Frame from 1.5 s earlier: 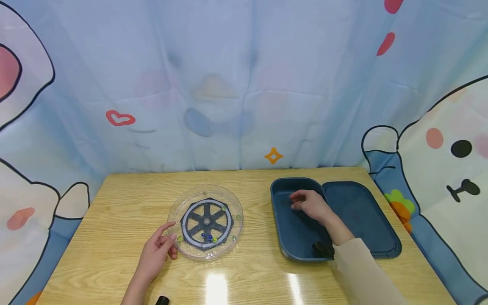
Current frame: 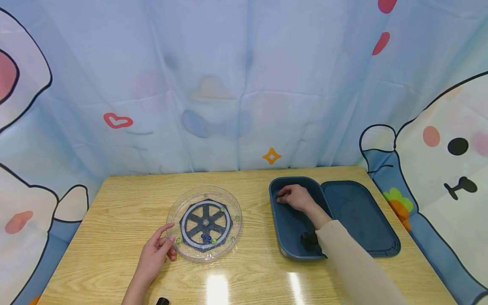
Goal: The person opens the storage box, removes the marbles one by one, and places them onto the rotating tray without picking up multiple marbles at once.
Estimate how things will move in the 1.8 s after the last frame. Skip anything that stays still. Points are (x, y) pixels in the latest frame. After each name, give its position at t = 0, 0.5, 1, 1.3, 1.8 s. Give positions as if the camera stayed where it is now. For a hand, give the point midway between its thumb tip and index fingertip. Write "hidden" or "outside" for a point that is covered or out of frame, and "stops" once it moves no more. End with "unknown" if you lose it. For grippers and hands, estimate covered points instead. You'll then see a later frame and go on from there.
small glass marble: (278, 198) (279, 197) (280, 187) (272, 186) (246, 199)
right hand: (291, 196) (292, 195) (292, 186) (283, 186) (261, 198)

